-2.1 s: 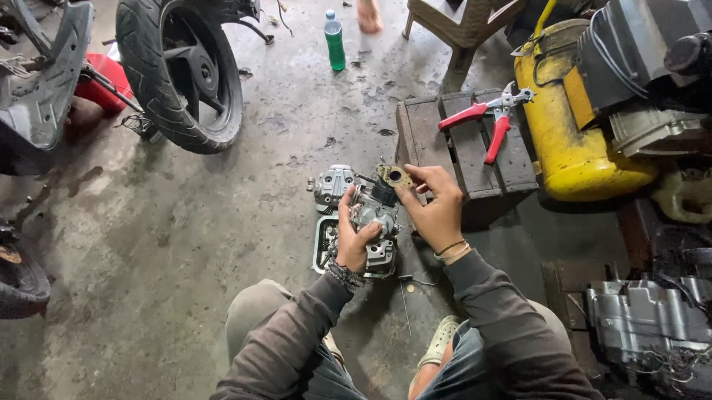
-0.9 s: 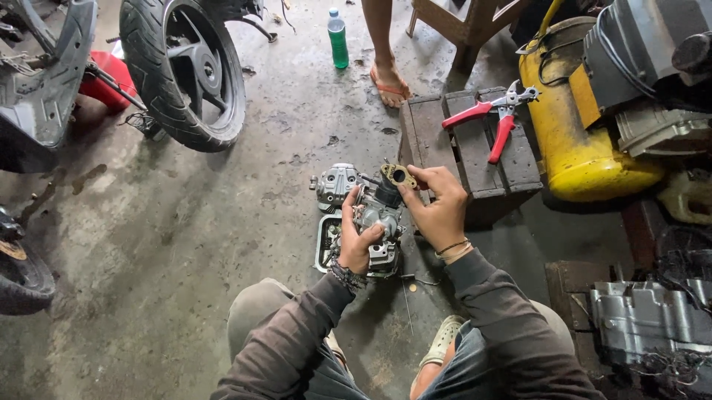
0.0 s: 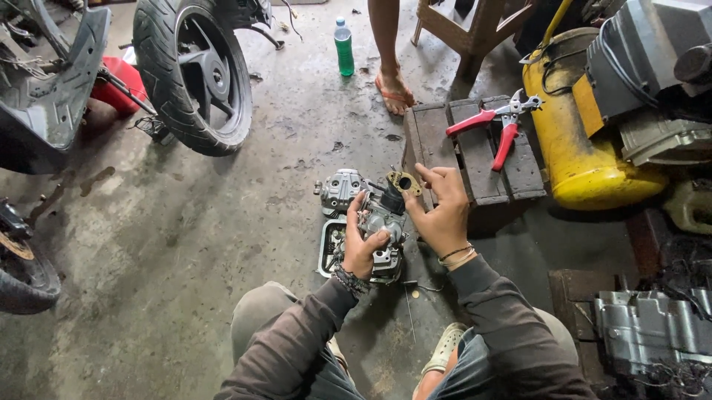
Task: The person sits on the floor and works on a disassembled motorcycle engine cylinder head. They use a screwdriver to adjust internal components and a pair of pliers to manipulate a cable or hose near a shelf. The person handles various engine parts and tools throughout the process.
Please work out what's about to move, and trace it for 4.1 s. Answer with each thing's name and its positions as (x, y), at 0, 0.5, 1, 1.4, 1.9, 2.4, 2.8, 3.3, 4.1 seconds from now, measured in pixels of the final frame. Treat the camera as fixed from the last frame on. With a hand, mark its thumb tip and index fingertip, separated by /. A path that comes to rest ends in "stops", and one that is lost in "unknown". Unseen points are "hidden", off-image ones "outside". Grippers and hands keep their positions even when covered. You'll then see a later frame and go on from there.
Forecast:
metal carburetor with black hose: (382, 220) (382, 223) (381, 223) (383, 222) (348, 197) (305, 175) (318, 172) (325, 169) (332, 167)
small tan oval gasket: (405, 182) (398, 183) (397, 184) (407, 186) (400, 143) (410, 139) (431, 125) (425, 116) (418, 120)
left hand: (386, 233)/(360, 188) (385, 237)/(360, 189) (383, 237)/(359, 188) (380, 232)/(357, 188) (363, 193)/(328, 187) (311, 161)/(284, 175) (325, 156)/(300, 169) (337, 158)/(308, 167) (349, 154)/(319, 163)
right hand: (406, 190)/(417, 167) (406, 191)/(398, 178) (407, 191)/(398, 178) (409, 193)/(419, 160) (399, 150)/(411, 129) (411, 143)/(422, 137) (425, 126)/(440, 118) (423, 121)/(432, 106) (346, 151)/(355, 131)

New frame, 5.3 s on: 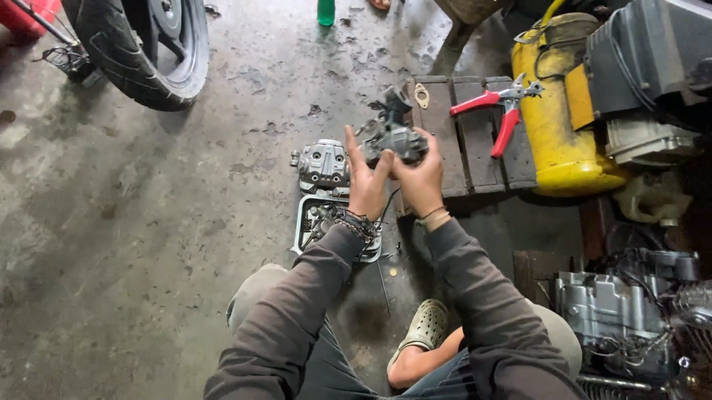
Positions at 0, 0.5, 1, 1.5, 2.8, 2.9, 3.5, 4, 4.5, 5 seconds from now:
metal carburetor with black hose: (393, 136) (467, 111) (474, 115) (509, 92) (496, 106) (490, 106) (486, 117) (491, 116) (504, 111) (500, 114)
left hand: (389, 148)/(345, 124) (372, 138)/(373, 136) (419, 164)/(400, 151) (452, 241)/(446, 193) (325, 146)/(320, 144) (326, 143)/(324, 141) (350, 144)/(340, 133) (458, 132)/(433, 107) (487, 133)/(464, 116) (486, 131)/(457, 116)
right hand: (387, 157)/(411, 129) (455, 110)/(474, 111) (480, 106)/(488, 116) (535, 70)/(504, 82) (489, 112)/(519, 102) (481, 116)/(512, 103) (464, 124)/(500, 120) (458, 135)/(490, 115) (504, 128)/(519, 120) (521, 126)/(527, 126)

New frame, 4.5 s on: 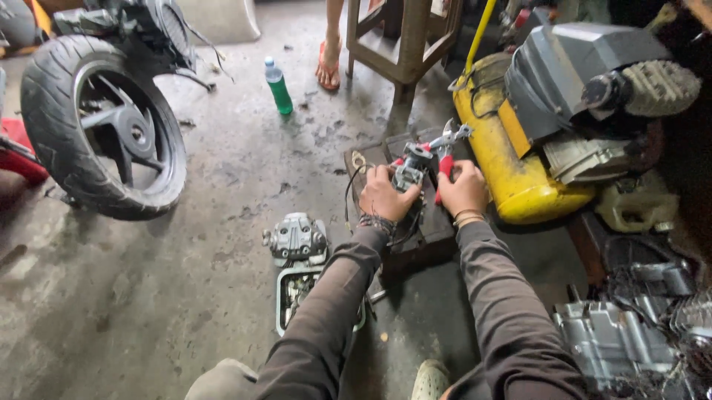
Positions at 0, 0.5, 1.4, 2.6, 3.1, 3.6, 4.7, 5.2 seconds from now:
red-handled hole punch pliers: (442, 144) (451, 143) (511, 178) (412, 206) (382, 243) (361, 253) (400, 200) hidden
left hand: (417, 188)/(393, 177) (415, 186)/(387, 178) (434, 166)/(397, 162) (386, 228)/(394, 228) (371, 271)/(372, 255) (356, 265)/(369, 271) (397, 237)/(400, 216) unknown
right hand: (441, 176)/(455, 166) (462, 170)/(469, 168) (520, 226)/(529, 215) (436, 244)/(446, 225) (393, 276)/(391, 256) (394, 283)/(393, 268) (373, 266)/(395, 227) unknown

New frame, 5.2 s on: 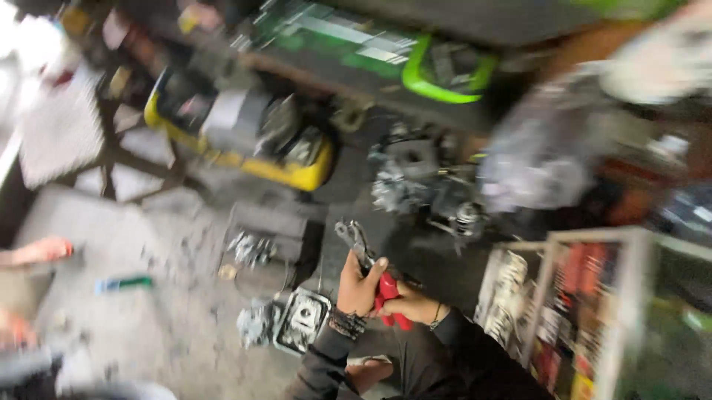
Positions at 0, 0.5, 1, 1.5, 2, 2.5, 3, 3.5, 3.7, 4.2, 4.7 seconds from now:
red-handled hole punch pliers: (369, 264) (464, 237) (522, 265) (564, 293) (540, 295) (595, 300) (683, 247) outside outside outside outside
left hand: (382, 259)/(375, 256) (483, 252)/(462, 229) (501, 274)/(484, 273) (529, 312)/(527, 299) (511, 300)/(500, 286) (571, 286)/(575, 280) (685, 242)/(687, 206) outside outside outside outside
right hand: (380, 310)/(369, 294) (460, 278)/(460, 273) (508, 304)/(519, 286) (568, 331)/(554, 304) (538, 333)/(527, 316) (605, 314)/(583, 312) (670, 253)/(655, 247) outside outside outside outside

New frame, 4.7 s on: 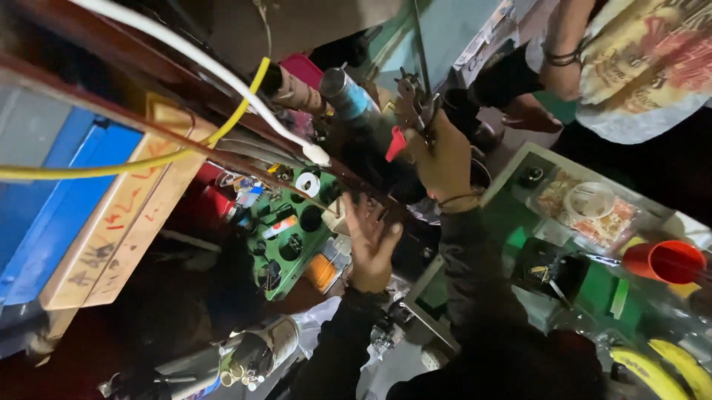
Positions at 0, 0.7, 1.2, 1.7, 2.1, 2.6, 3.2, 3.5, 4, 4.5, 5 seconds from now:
red-handled hole punch pliers: (412, 120) (358, 126) (336, 104) (366, 45) (374, 106) (347, 130) (334, 159) (340, 162) stops
brown paper roll with black print: (294, 90) (294, 90) (294, 90) (294, 90) (294, 90) (294, 90) (263, 59) (227, 14) (221, 38) (233, 24) (223, 45)
left hand: (403, 229)/(342, 195) (384, 214)/(333, 174) (359, 220)/(304, 186) (370, 191)/(327, 156) (419, 188)/(348, 151) (402, 166)/(350, 134) (388, 186)/(352, 168) (387, 191)/(346, 165) (387, 191)/(351, 170) (394, 195)/(351, 175) (394, 194)/(351, 174)
right hand: (405, 128)/(416, 130) (356, 142)/(362, 130) (330, 117)/(356, 123) (352, 50)/(368, 61) (362, 115)/(363, 91) (335, 125)/(345, 105) (285, 81)/(278, 64) (259, 51)/(269, 43) (271, 78)/(269, 62) (273, 75)/(270, 44) (267, 82)/(261, 47)

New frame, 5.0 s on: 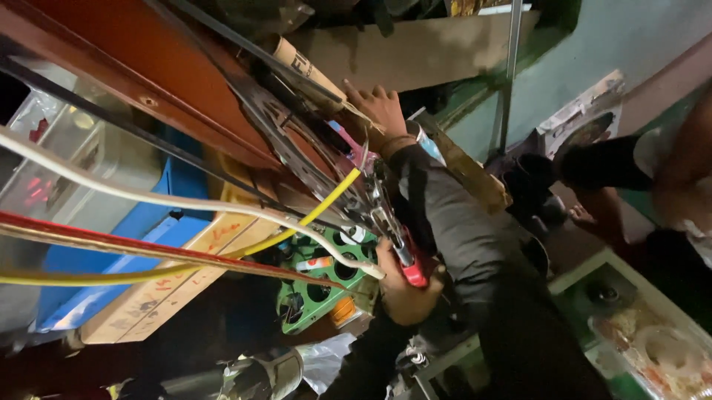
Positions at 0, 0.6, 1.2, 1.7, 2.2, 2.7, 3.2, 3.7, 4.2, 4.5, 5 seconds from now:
red-handled hole punch pliers: (388, 222) (387, 224) (389, 229) (387, 233) (388, 233) (391, 236) (392, 237) (408, 206) (402, 185) (413, 158) (368, 104)
brown paper roll with black print: (311, 78) (310, 83) (306, 70) (293, 67) (290, 65) (283, 60) (278, 57) (325, 99) stops
left hand: (438, 268)/(400, 236) (440, 267)/(391, 234) (431, 267)/(394, 236) (438, 263)/(407, 251) (436, 267)/(402, 242) (440, 264)/(403, 238) (438, 265)/(414, 254) (458, 244)/(407, 211) (452, 217)/(401, 193) (458, 243)/(388, 199) (425, 257)/(389, 220)
right hand: (342, 117)/(346, 83) (343, 113)/(341, 74) (316, 82)/(319, 75) (311, 76)/(311, 71) (296, 82)/(310, 50) (297, 65)/(289, 46) (289, 60)/(289, 57) (396, 124)/(386, 116) (402, 215)/(402, 191) (410, 170)/(414, 176) (357, 116)/(370, 125)

